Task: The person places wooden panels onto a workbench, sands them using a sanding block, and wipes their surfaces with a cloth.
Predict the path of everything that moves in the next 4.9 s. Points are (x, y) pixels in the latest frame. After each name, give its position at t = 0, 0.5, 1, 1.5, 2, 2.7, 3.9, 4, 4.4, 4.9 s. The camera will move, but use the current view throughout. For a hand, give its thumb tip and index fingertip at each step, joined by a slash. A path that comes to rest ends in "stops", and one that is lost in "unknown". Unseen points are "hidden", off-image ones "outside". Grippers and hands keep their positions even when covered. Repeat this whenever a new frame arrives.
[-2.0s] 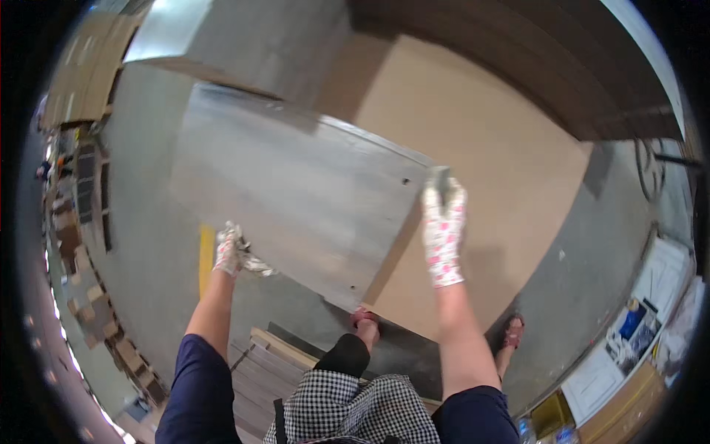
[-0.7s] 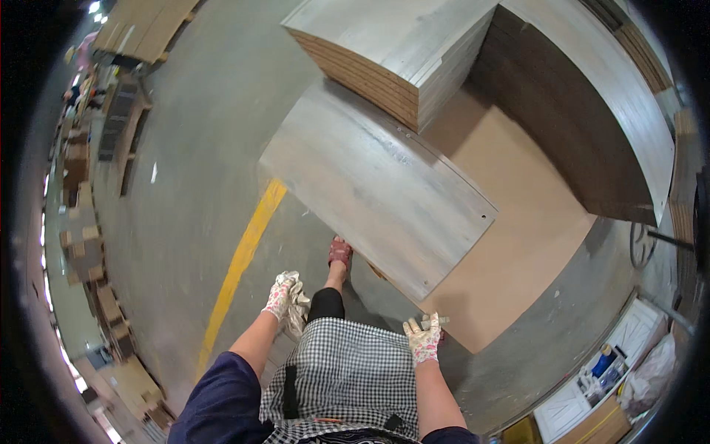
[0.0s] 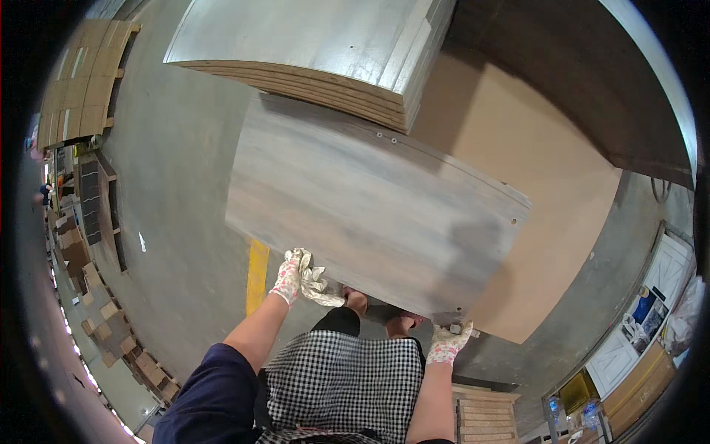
grey wooden panel with drilled holes: (369, 209) (370, 210) (370, 210) (367, 208) (370, 208) (369, 210) (404, 228) (404, 228) (404, 228) (390, 200)
stained beige cloth: (316, 286) (311, 288) (311, 288) (314, 286) (234, 228) (232, 221) (288, 356) (286, 351) (310, 342) (285, 261)
grey sanding block: (460, 331) (460, 331) (460, 329) (464, 326) (495, 297) (491, 298) (403, 392) (409, 393) (397, 335) (395, 286)
left hand: (296, 250)/(302, 251) (295, 252)/(301, 255) (294, 253)/(300, 253) (300, 249)/(306, 252) (230, 223)/(223, 211) (229, 187)/(230, 181) (311, 346)/(306, 346) (309, 344)/(300, 342) (342, 327)/(334, 320) (289, 215)/(299, 228)
right hand: (473, 320)/(464, 314) (470, 319)/(462, 316) (470, 322)/(462, 317) (472, 315)/(465, 309) (483, 297)/(502, 290) (479, 295)/(498, 289) (401, 389)/(402, 383) (406, 391)/(408, 384) (387, 340)/(395, 326) (380, 282)/(403, 279)

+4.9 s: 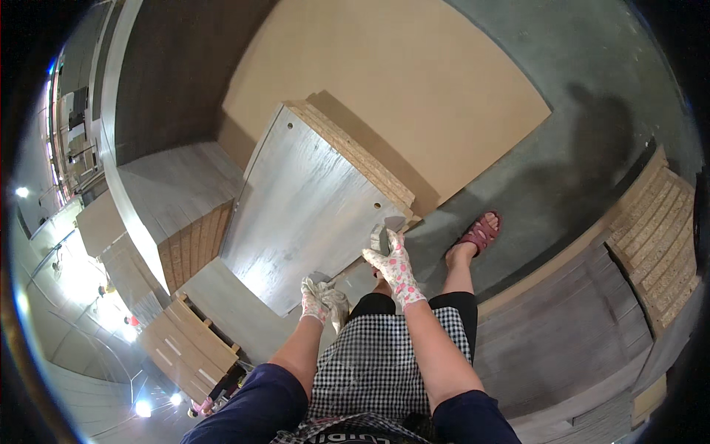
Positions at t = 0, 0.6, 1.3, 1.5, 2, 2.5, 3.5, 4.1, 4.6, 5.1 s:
grey wooden panel with drilled holes: (305, 209) (308, 205) (300, 219) (305, 220) (304, 220) (305, 225) (425, 142) (425, 142) hidden hidden
stained beige cloth: (335, 302) (333, 296) (347, 300) (352, 301) (360, 303) (359, 299) (322, 339) hidden hidden hidden
grey sanding block: (384, 239) (379, 232) (389, 245) (372, 256) (366, 258) (376, 257) (436, 243) (574, 310) hidden hidden
left hand: (301, 279)/(320, 277) (306, 277)/(318, 274) (315, 283)/(329, 284) (322, 283)/(337, 283) (325, 287)/(342, 290) (326, 287)/(341, 287) (296, 321)/(297, 309) unknown
right hand: (364, 252)/(386, 227) (366, 237)/(394, 214) (374, 254)/(388, 238) (357, 268)/(369, 251) (358, 268)/(360, 261) (366, 270)/(369, 262) (430, 279)/(436, 234) (539, 341)/(561, 291) unknown

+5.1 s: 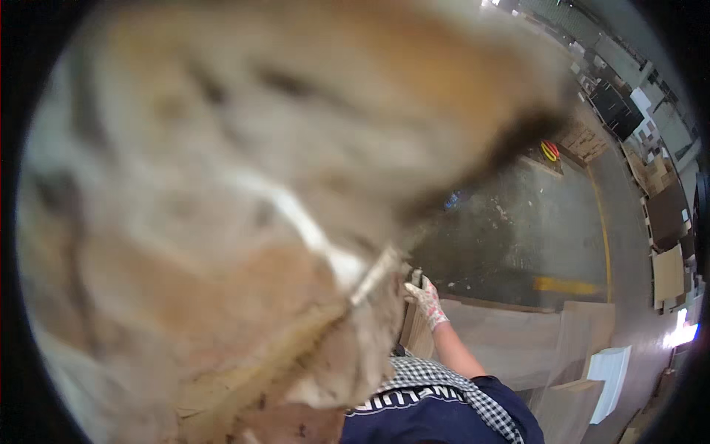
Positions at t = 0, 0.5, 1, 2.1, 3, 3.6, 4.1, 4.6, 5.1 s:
stained beige cloth: (244, 200) (260, 117) (299, 81) (444, 74) (431, 76) (433, 76) (427, 80) (434, 77) (352, 78)
grey sanding block: (417, 279) (457, 145) (460, 79) (511, 92) (503, 96) (515, 122) (516, 148) (526, 170) (439, 89)
left hand: (256, 267)/(260, 251) (387, 118)/(388, 113) (374, 108)/(371, 104) (446, 74)/(451, 70) (440, 78)/(442, 78) (439, 72)/(440, 74) (437, 72)/(438, 74) (446, 73)/(449, 74) (375, 63)/(381, 65)
right hand: (406, 286)/(413, 276) (444, 157)/(450, 138) (449, 87)/(453, 72) (508, 89)/(511, 91) (499, 100)/(499, 89) (509, 127)/(511, 114) (513, 157)/(516, 147) (518, 173)/(528, 164) (436, 97)/(444, 88)

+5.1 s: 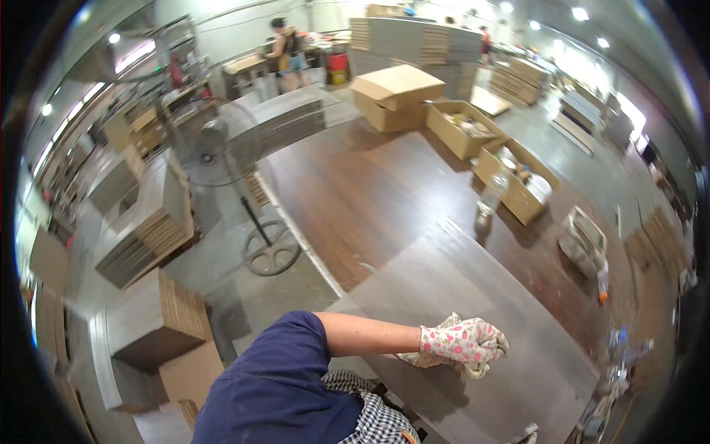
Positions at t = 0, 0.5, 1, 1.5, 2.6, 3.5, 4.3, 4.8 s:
stained beige cloth: (455, 353) (399, 327) (207, 145) (171, 116) (184, 107) (282, 128) (338, 300) (366, 272)
grey sanding block: (529, 432) (522, 392) (444, 323) (358, 251) (372, 266) (366, 282) (369, 356) (384, 370)
left hand: (498, 357)/(505, 355) (428, 301)/(435, 294) (220, 120)/(220, 119) (200, 99)/(198, 102) (207, 98)/(207, 98) (300, 117)/(307, 112) (372, 287)/(379, 293) (395, 235)/(405, 241)
right hand: outside/(534, 434) (509, 404)/(527, 382) (427, 343)/(453, 317) (355, 270)/(363, 242) (357, 286)/(382, 260) (347, 299)/(375, 284) (347, 359)/(370, 350) (376, 385)/(401, 380)

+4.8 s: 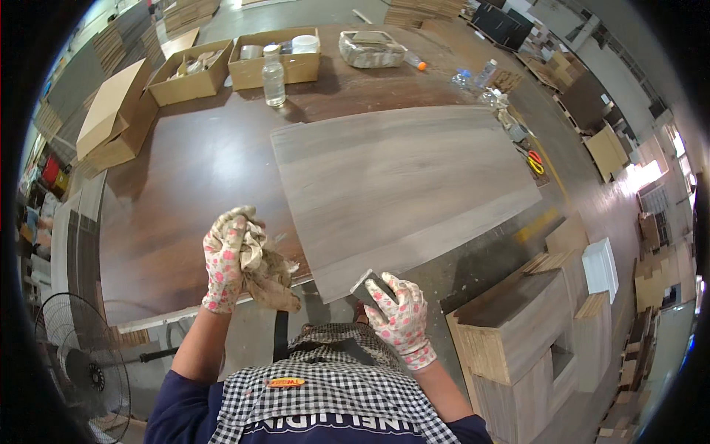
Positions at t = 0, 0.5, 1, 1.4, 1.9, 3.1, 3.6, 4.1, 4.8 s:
stained beige cloth: (266, 269) (343, 238) (357, 205) (363, 198) (357, 197) (319, 309) (289, 344) (292, 314) (271, 281)
grey sanding block: (371, 289) (436, 257) (501, 224) (519, 212) (485, 236) (441, 182) (300, 235) (274, 148) (313, 118)
left hand: (241, 218)/(252, 211) (361, 231)/(369, 199) (364, 194)/(367, 175) (365, 189)/(367, 170) (362, 189)/(362, 170) (332, 322)/(326, 295) (277, 344)/(258, 326) (283, 316)/(264, 299) (272, 280)/(252, 264)
right hand: (383, 301)/(388, 277) (434, 272)/(445, 252) (496, 237)/(506, 219) (515, 225)/(523, 210) (492, 249)/(496, 232) (449, 201)/(443, 175) (321, 253)/(301, 248) (286, 150)/(272, 144) (315, 121)/(318, 112)

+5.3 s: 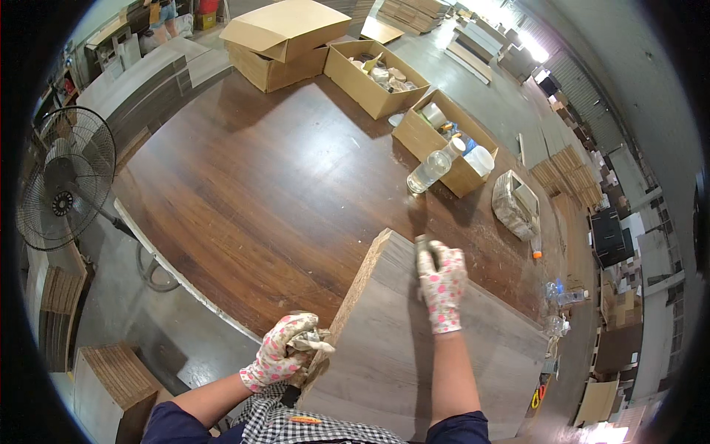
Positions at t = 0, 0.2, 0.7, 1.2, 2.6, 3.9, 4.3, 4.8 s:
stained beige cloth: (309, 347) (318, 349) (319, 350) (295, 331) (488, 334) (345, 246) (415, 283) (478, 407)
grey sanding block: (424, 249) (431, 246) (444, 258) (439, 273) (545, 338) (546, 373) (542, 381) (537, 389)
left hand: (310, 353)/(313, 322) (319, 359)/(326, 329) (320, 358)/(330, 331) (298, 329)/(299, 297) (501, 340)/(512, 325) (390, 227)/(387, 217) (423, 292)/(431, 267) (480, 438)/(495, 430)
right hand: (423, 254)/(433, 247) (428, 252)/(436, 244) (435, 260)/(447, 253) (439, 277)/(449, 266) (547, 339)/(549, 335) (549, 373)/(550, 365) (546, 380)/(547, 373) (550, 392)/(552, 378)

